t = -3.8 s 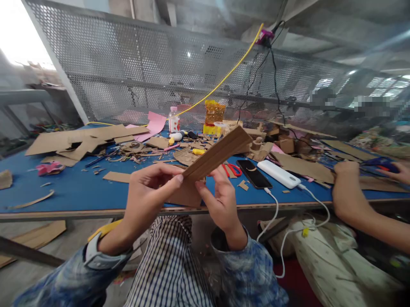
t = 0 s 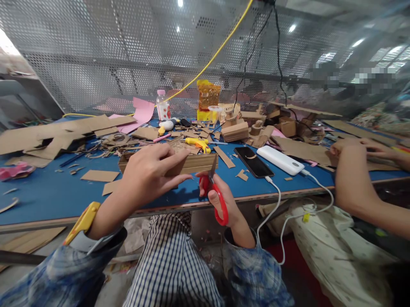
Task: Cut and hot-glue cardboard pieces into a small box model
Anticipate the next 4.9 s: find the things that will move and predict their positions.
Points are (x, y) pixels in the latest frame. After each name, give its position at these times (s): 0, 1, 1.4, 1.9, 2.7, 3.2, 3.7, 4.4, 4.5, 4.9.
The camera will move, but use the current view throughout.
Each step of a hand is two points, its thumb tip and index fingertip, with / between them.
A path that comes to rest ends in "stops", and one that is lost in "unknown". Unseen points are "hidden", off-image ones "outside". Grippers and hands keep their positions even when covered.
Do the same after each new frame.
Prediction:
left hand: (187, 171)/(187, 155) (188, 170)/(189, 154) (188, 170)/(187, 155) (188, 168)/(188, 154) (186, 168)/(186, 154) (184, 170)/(188, 155) (182, 170)/(186, 157) (181, 168)/(181, 157) (179, 167)/(180, 157) (177, 170)/(179, 159)
right hand: (208, 191)/(195, 181) (202, 185)/(198, 183) (198, 186)/(198, 184) (200, 183)/(199, 184) (196, 185)/(199, 184) (200, 186)/(199, 185) (202, 184)/(200, 186) (194, 192)/(206, 177) (190, 192)/(206, 178) (192, 190)/(205, 196)

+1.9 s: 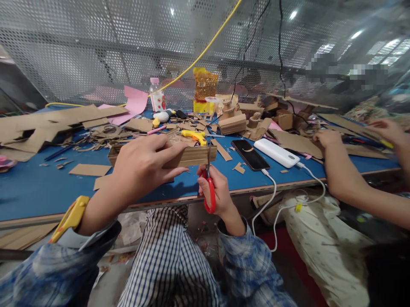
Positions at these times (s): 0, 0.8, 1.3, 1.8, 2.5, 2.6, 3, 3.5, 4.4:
red-handled scissors: (209, 182) (208, 181) (208, 182) (209, 181) (214, 182) (211, 182) (206, 186) (205, 183) (234, 166)
left hand: (184, 161)/(183, 147) (182, 161)/(181, 146) (179, 163)/(184, 148) (177, 163)/(182, 149) (176, 161)/(176, 149) (174, 160)/(175, 150) (173, 163)/(174, 151) (176, 165)/(177, 149) (114, 129)/(145, 125)
right hand: (196, 177)/(196, 178) (192, 179)/(195, 177) (197, 179)/(195, 179) (198, 177)/(196, 179) (190, 186)/(202, 170) (187, 186)/(202, 172) (188, 184)/(202, 190) (195, 182)/(204, 192) (230, 169)/(235, 172)

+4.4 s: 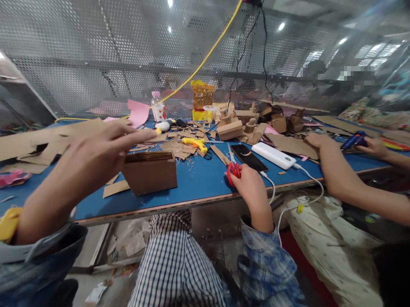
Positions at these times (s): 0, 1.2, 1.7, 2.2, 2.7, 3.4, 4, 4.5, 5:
small open cardboard box: (151, 174) (164, 185) (166, 184) (165, 184) (165, 184) (165, 178) (171, 179) (166, 128) (155, 141)
creased cardboard strip: hidden (165, 168) (169, 167) (169, 166) (167, 168) (151, 151) (171, 162) (162, 108) (151, 121)
yellow hot glue gun: (195, 144) (195, 144) (195, 144) (195, 144) (195, 144) (195, 144) (195, 144) (197, 139) (197, 128)
left hand: (125, 140)/(151, 136) (151, 171)/(170, 164) (157, 170)/(176, 162) (155, 169)/(174, 164) (162, 169)/(172, 166) (150, 158)/(154, 144) (158, 167)/(175, 162) (163, 115)/(161, 109) (149, 125)/(147, 118)
right hand: (230, 172)/(236, 175) (173, 192)/(182, 177) (171, 194)/(183, 178) (171, 196)/(181, 178) (174, 193)/(185, 161) (178, 172)/(179, 175) (229, 134)/(234, 110) (190, 145)/(200, 140) (196, 138)/(196, 137)

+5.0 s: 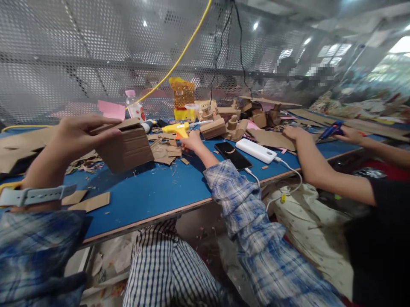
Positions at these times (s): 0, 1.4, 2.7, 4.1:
small open cardboard box: (126, 149) (146, 158) (146, 158) (128, 143)
yellow hot glue gun: (177, 130) (185, 109) (189, 114) (165, 139)
left hand: (118, 130)/(118, 122) (113, 135)/(122, 138) (126, 164)/(128, 141) (142, 148)/(140, 132)
right hand: (178, 140)/(179, 139) (178, 117)/(185, 122) (180, 113)/(183, 125) (150, 145)/(161, 154)

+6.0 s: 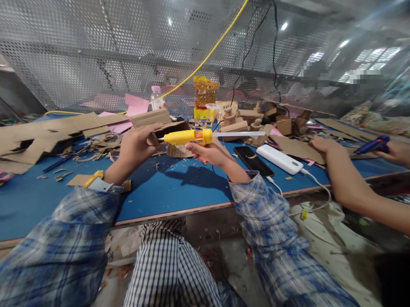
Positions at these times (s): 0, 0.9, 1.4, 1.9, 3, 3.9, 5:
creased cardboard strip: (151, 119) (147, 119) (146, 117) (145, 116) (145, 115) stops
yellow hot glue gun: (188, 137) (189, 139) (190, 137) (192, 134) (192, 136) (194, 133) (198, 131)
left hand: (163, 143)/(164, 128) (156, 142)/(159, 125) (158, 140)/(157, 125) stops
right hand: (176, 144)/(179, 149) (176, 146)/(184, 152) (179, 145)/(189, 151) (185, 139)/(191, 149) (183, 140)/(188, 147) (184, 138)/(190, 144) (187, 135)/(193, 142)

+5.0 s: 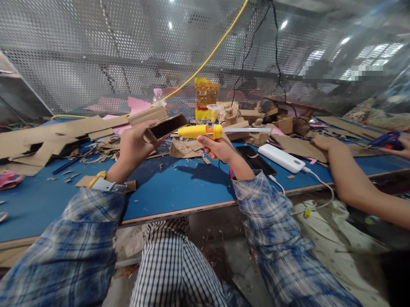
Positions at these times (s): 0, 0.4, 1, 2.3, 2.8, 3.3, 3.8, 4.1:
right hand: (190, 136)/(196, 143) (190, 135)/(198, 142) (196, 129)/(201, 143) (196, 132)/(203, 144) (196, 129)/(205, 143) (197, 130)/(205, 144) (199, 129)/(206, 142) (200, 128)/(207, 141)

